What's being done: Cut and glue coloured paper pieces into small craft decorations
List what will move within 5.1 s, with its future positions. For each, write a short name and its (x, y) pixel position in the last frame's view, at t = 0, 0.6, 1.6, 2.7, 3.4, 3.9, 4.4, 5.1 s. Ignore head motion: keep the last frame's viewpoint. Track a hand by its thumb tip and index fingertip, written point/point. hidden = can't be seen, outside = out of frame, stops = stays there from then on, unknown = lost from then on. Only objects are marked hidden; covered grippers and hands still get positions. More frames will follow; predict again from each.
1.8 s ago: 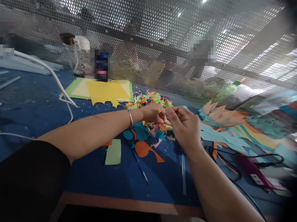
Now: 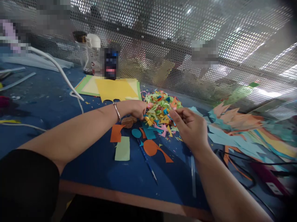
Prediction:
blue paper strip: (151, 119) (151, 110) (112, 112) stops
orange paper circle: (150, 147) (150, 147) (150, 147) (150, 147) (150, 147) (153, 167) (156, 162) (150, 121)
curved orange paper offcut: (163, 153) (163, 153) (163, 153) (160, 144) (164, 111) stops
right hand: (169, 113)/(171, 119) (170, 112)/(171, 120) (155, 134)/(159, 134) (159, 134)/(160, 133) (160, 133)/(162, 137) (159, 133)/(163, 138) (160, 134)/(164, 139) (161, 127)/(161, 124)

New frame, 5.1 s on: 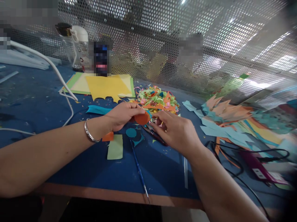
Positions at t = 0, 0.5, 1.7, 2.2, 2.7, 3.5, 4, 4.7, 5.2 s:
orange paper circle: (142, 118) (144, 121) (145, 118) (147, 118) (147, 121) (145, 119) (144, 125) (139, 124) (143, 125)
left hand: (145, 112)/(144, 115) (150, 117)/(152, 122) (148, 122)/(143, 125) (147, 121)/(146, 124) (146, 124)/(144, 126) (145, 125)/(140, 127) (145, 128)/(143, 126) (142, 120)/(139, 119) (146, 129)/(144, 123)
right hand: (152, 123)/(153, 120) (152, 123)/(149, 125) (151, 122)/(153, 124) (151, 122)/(155, 128) (150, 123)/(153, 129) (150, 124)/(152, 127) (149, 125)/(150, 128) (147, 126)/(142, 126) (147, 124)/(147, 125)

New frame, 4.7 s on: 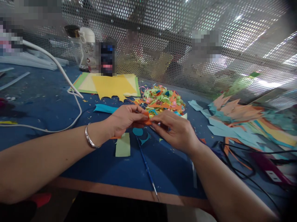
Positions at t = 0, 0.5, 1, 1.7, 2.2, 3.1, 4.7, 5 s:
orange paper circle: (147, 121) (151, 123) (151, 121) (149, 124) (150, 124) (158, 118) stops
left hand: (150, 118)/(147, 117) (154, 126)/(152, 121) (152, 124)/(150, 124) (153, 127)/(150, 128) (155, 128)/(150, 130) (178, 163)/(176, 155) unknown
right hand: (155, 124)/(150, 124) (154, 122)/(154, 123) (154, 123)/(154, 123) (153, 122)/(154, 124) (154, 121)/(157, 123) (161, 117)/(164, 120) (159, 120)/(162, 121) (158, 119)/(161, 122)

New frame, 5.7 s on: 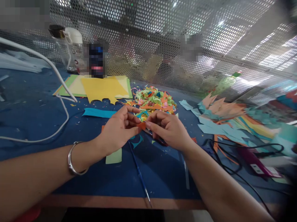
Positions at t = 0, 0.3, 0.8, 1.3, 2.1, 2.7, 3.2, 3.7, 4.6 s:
orange paper circle: (142, 126) (143, 127) (139, 147) stops
blue paper circle: (131, 134) (131, 134) (131, 136) (133, 129) (137, 125) (139, 125) (139, 125) (139, 126) (141, 133)
left hand: (146, 129)/(139, 114) (136, 127)/(138, 119) (128, 135)/(130, 133) (129, 133)/(131, 133) (138, 127)/(135, 123) (142, 130)/(137, 125) (140, 129)/(137, 127) (140, 131)/(138, 125) (139, 134)/(140, 133)
right hand: (146, 124)/(148, 125) (147, 125)/(150, 127) (146, 143)/(146, 145) (144, 138)/(145, 139) (143, 130)/(142, 132) (144, 128)/(145, 129) (143, 128)/(144, 126) (143, 130)/(146, 133) (142, 137)/(147, 140)

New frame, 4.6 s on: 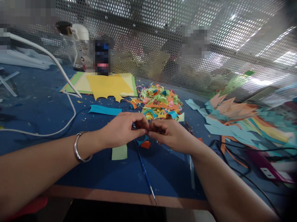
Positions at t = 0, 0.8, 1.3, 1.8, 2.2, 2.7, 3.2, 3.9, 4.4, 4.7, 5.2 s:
orange paper circle: (146, 145) (146, 145) (146, 145) (146, 145) (146, 145) (146, 145) (146, 145) (146, 145) (146, 145) (147, 136) (149, 125)
blue paper circle: (147, 131) (144, 120) (143, 121) (143, 123) (144, 123) (146, 124) (145, 125) (146, 126) (152, 124) stops
left hand: (144, 132)/(146, 131) (143, 121)/(140, 117) (142, 124)/(142, 118) (142, 122)/(139, 120) (146, 122)/(139, 122) (151, 130)/(145, 124) (152, 133)/(146, 126) (146, 132)/(143, 135) (148, 146)/(145, 142) (143, 140)/(145, 140) (144, 130)/(145, 130)
right hand: (147, 135)/(152, 138) (149, 127)/(145, 126) (149, 130)/(144, 127) (149, 128)/(147, 128) (149, 128)/(147, 129) (151, 126)/(151, 126) (150, 127)/(151, 128) (150, 128)/(152, 131) (156, 125)/(159, 129) (157, 124)/(160, 128) (155, 127)/(156, 130)

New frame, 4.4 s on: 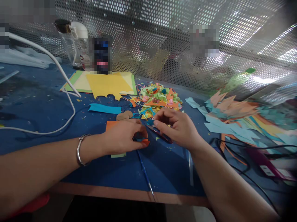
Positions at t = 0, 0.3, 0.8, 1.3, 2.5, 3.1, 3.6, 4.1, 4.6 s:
orange paper circle: (145, 142) (145, 134) (148, 122) (146, 127) (148, 131) (147, 123) stops
blue paper circle: (150, 122) (151, 122) (149, 120) (147, 121) (148, 128) (148, 126) (147, 125) (147, 126) (145, 125)
left hand: (146, 144)/(144, 140) (142, 138)/(144, 138) (143, 128)/(144, 128) (149, 125)/(141, 120) (147, 127)/(142, 121) (152, 127)/(139, 114) (149, 124)/(137, 115) (149, 125)/(138, 116) (147, 128)/(141, 119)
right hand: (155, 123)/(157, 126) (156, 122)/(158, 125) (154, 125)/(155, 128) (152, 126)/(152, 129) (153, 128)/(151, 130) (152, 125)/(153, 128) stops

